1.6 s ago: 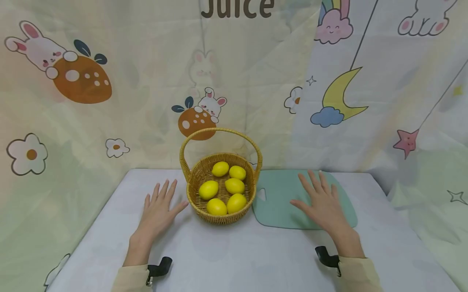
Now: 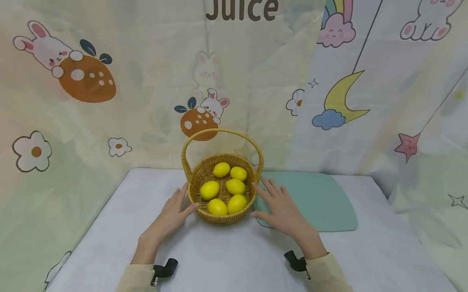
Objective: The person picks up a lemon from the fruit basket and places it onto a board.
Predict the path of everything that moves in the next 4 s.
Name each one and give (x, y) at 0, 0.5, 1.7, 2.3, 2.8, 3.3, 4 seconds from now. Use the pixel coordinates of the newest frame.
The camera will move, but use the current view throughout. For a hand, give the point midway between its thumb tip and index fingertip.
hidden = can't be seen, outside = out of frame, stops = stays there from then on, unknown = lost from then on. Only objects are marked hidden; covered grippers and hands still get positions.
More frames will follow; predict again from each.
right hand: (254, 199) (246, 198) (230, 200) (226, 205) (224, 208) (225, 208) (229, 202)

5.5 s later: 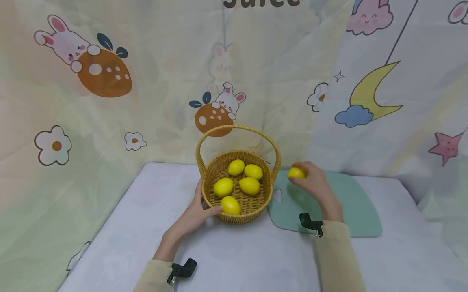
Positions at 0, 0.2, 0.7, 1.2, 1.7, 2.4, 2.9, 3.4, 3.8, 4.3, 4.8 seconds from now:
yellow lemon: (297, 174) (290, 176) (281, 177) (287, 177) stops
right hand: (294, 173) (295, 174) (280, 175) (286, 175) (290, 170) (292, 158) (270, 165) (246, 181) (243, 184) (245, 190) (246, 193)

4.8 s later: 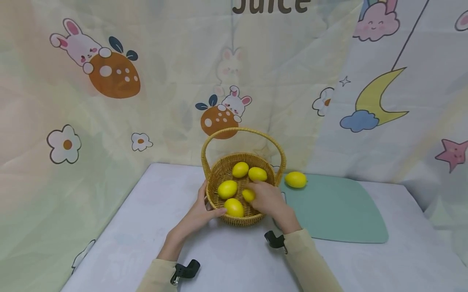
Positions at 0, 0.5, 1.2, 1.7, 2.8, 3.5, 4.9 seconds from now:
yellow lemon: (249, 195) (260, 191) (285, 189) (293, 195) (295, 195) (300, 194) (300, 194)
right hand: (250, 195) (258, 191) (283, 190) (294, 194) (300, 187) (264, 184) (231, 207)

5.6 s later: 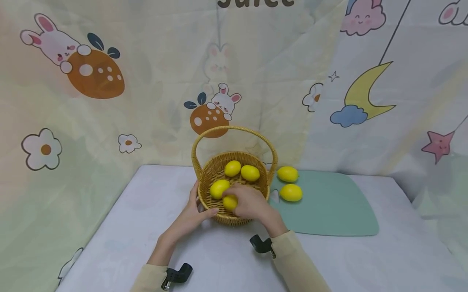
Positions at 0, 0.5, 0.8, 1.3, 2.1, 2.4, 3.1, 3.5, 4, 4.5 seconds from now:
yellow lemon: (230, 202) (242, 192) (253, 193) (263, 200) (287, 212) (293, 214) (294, 207) stops
right hand: (231, 204) (242, 195) (252, 196) (261, 202) (290, 210) (297, 212) (297, 206) (296, 200) (282, 195) (264, 190)

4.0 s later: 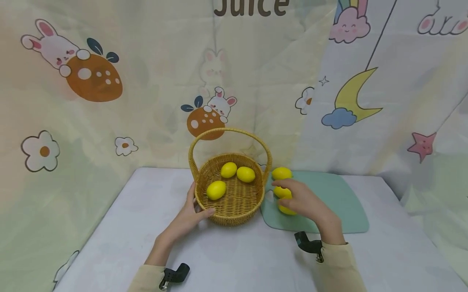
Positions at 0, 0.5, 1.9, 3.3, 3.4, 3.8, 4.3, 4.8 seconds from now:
yellow lemon: (246, 174) (246, 174) (243, 173) (240, 183) (240, 185) (238, 188) (247, 187) (262, 185)
right hand: (277, 194) (259, 189) (241, 182) (241, 182) (241, 183) (238, 188) (246, 188) (260, 187)

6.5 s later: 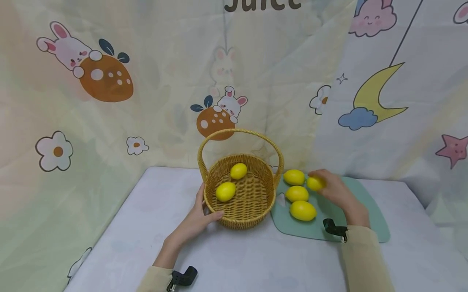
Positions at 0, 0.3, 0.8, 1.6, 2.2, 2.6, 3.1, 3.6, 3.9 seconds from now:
yellow lemon: (316, 183) (317, 183) (317, 187) (317, 195) stops
right hand: (318, 184) (320, 184) (317, 183) (311, 180) (278, 191) (256, 196) (237, 195) (227, 200) (228, 202)

